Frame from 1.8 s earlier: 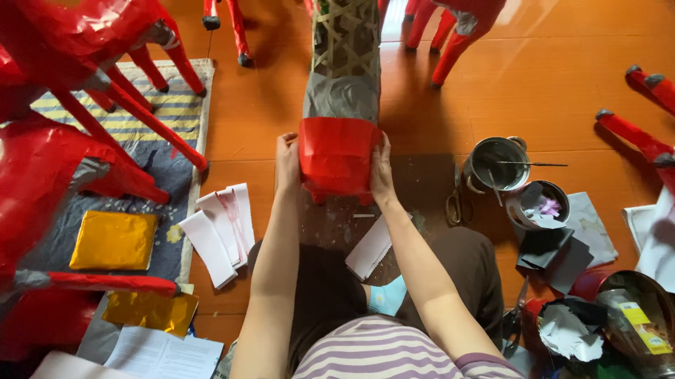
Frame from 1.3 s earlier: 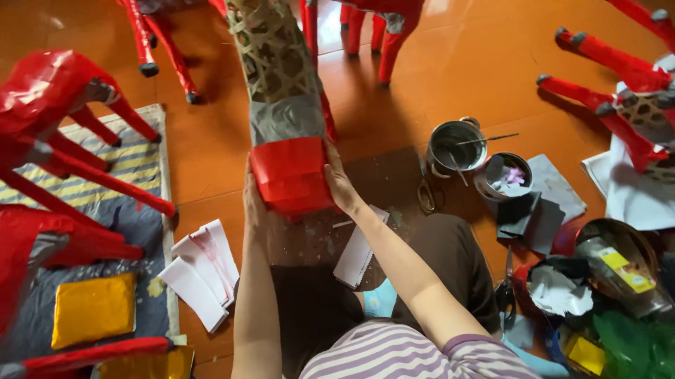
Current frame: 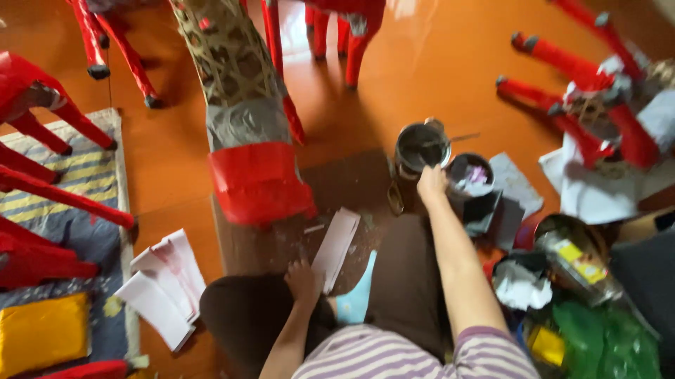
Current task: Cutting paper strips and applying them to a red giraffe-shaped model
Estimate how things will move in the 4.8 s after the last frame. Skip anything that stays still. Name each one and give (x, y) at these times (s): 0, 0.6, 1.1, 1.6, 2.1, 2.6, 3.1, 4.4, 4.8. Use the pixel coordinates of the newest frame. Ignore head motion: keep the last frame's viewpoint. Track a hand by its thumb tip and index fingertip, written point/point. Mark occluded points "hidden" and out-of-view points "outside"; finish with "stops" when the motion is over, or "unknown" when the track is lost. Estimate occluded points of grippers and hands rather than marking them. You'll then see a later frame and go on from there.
red paper strip with white back: hidden (325, 245) (297, 252) (295, 248) (298, 247) (294, 244) (291, 247) (292, 245) (279, 237)
thin glue brush: (425, 163) (410, 168) (405, 168) (340, 226) (284, 235) (308, 282) (321, 275) (381, 203) (404, 170)
left hand: (312, 265)/(308, 264) (309, 260)/(308, 263) (292, 263)/(289, 265) (301, 254)/(298, 255) (301, 259)/(298, 260) (309, 272)/(299, 266) (292, 263)/(293, 263) (298, 278)/(304, 265) (297, 253)/(289, 251)
right hand: (426, 177)/(426, 174) (416, 191)/(416, 186) (408, 189)/(401, 194) (369, 248)/(362, 243) (315, 240)/(304, 235) (344, 290)/(337, 287) (355, 287)/(345, 281) (399, 235)/(393, 219) (411, 183)/(410, 175)

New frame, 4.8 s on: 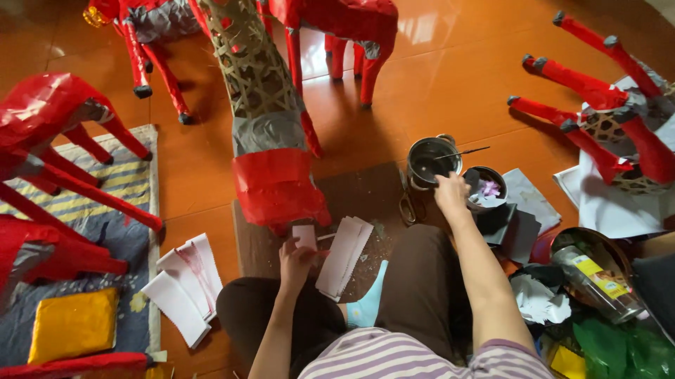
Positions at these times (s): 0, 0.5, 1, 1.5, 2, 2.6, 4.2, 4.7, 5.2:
red paper strip with white back: (305, 239) (308, 234) (259, 146) (270, 151) (270, 153) (266, 151) (266, 140) stops
thin glue brush: (426, 179) (444, 181) (444, 181) (444, 181) (444, 181) (444, 181) (444, 181) (434, 158) (413, 165)
left hand: (321, 255)/(314, 253) (285, 239)/(282, 240) (207, 157)/(192, 143) (222, 171)/(223, 149) (235, 170)/(240, 158) (235, 178)/(236, 156) (264, 235)/(259, 229) (325, 266)/(309, 255) (318, 258)/(319, 259)
right hand: (433, 192)/(432, 184) (344, 239)/(336, 230) (312, 133)/(310, 138) (316, 142)/(312, 151) (304, 146)/(308, 148) (305, 148)/(310, 136) (330, 209)/(332, 197) (424, 171)/(425, 167) (419, 183)/(424, 184)

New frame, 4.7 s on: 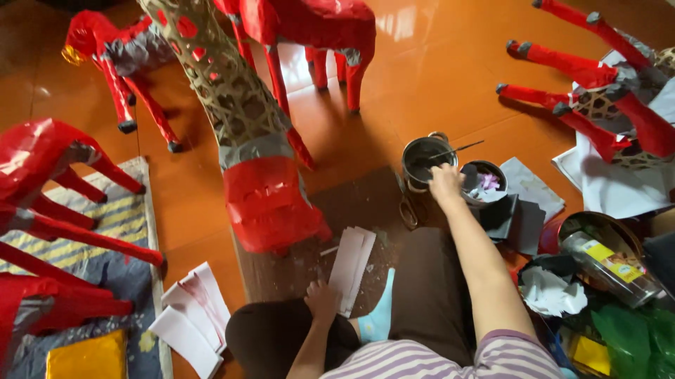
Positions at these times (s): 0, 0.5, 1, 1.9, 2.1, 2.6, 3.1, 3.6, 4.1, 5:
red paper strip with white back: (347, 270) (347, 270) (354, 273) (320, 273) (321, 264) (321, 266) (323, 270) (325, 267) (323, 267) (317, 268)
thin glue brush: (439, 168) (418, 179) (421, 188) (431, 176) (407, 193) (331, 265) (309, 253) (330, 307) (320, 263) (352, 273)
left hand: (340, 290)/(321, 281) (331, 284)/(333, 284) (336, 290)/(335, 286) (319, 283)/(316, 283) (322, 277)/(321, 277) (327, 282)/(324, 280) (333, 285)/(333, 278) (338, 297)/(332, 287) (327, 286)/(330, 288) (332, 285)/(325, 282)
right hand: (429, 182)/(430, 177) (427, 196)/(431, 196) (428, 211)/(428, 217) (431, 205)/(432, 200) (420, 231)/(415, 223) (363, 275)/(351, 269) (343, 265)/(328, 257) (372, 321)/(364, 315) (354, 281)/(341, 271) (380, 286)/(368, 274)

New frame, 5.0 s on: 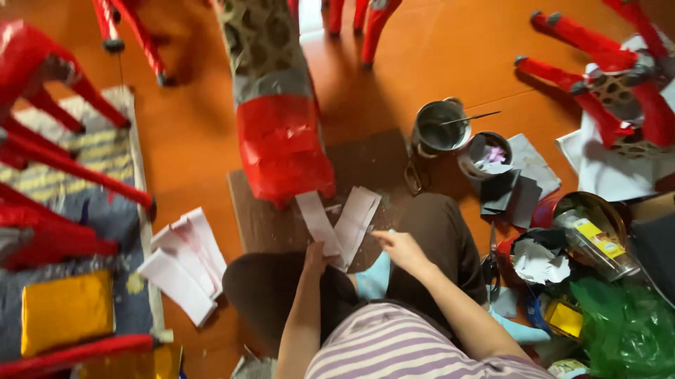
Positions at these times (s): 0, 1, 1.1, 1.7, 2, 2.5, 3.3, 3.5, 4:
red paper strip with white back: (317, 223) (325, 225) (324, 226) (325, 226) (326, 228) (326, 227) (317, 211) (302, 178) (267, 98)
thin glue brush: (362, 228) (446, 152) stops
left hand: (333, 241)/(323, 238) (336, 257)/(333, 248) (339, 259)/(332, 247) (328, 244)/(333, 243) (344, 258)/(337, 253) (332, 252)/(322, 240) (271, 232)/(270, 227) (256, 197)/(253, 193) (219, 117)/(202, 92)
right hand: (385, 244)/(375, 232) (348, 270)/(331, 264) (347, 273)/(334, 264) (343, 272)/(331, 263) (355, 256)/(344, 253) (348, 248)/(345, 246) (359, 199)/(355, 199) (359, 147)/(353, 148) (313, 93)/(312, 100)

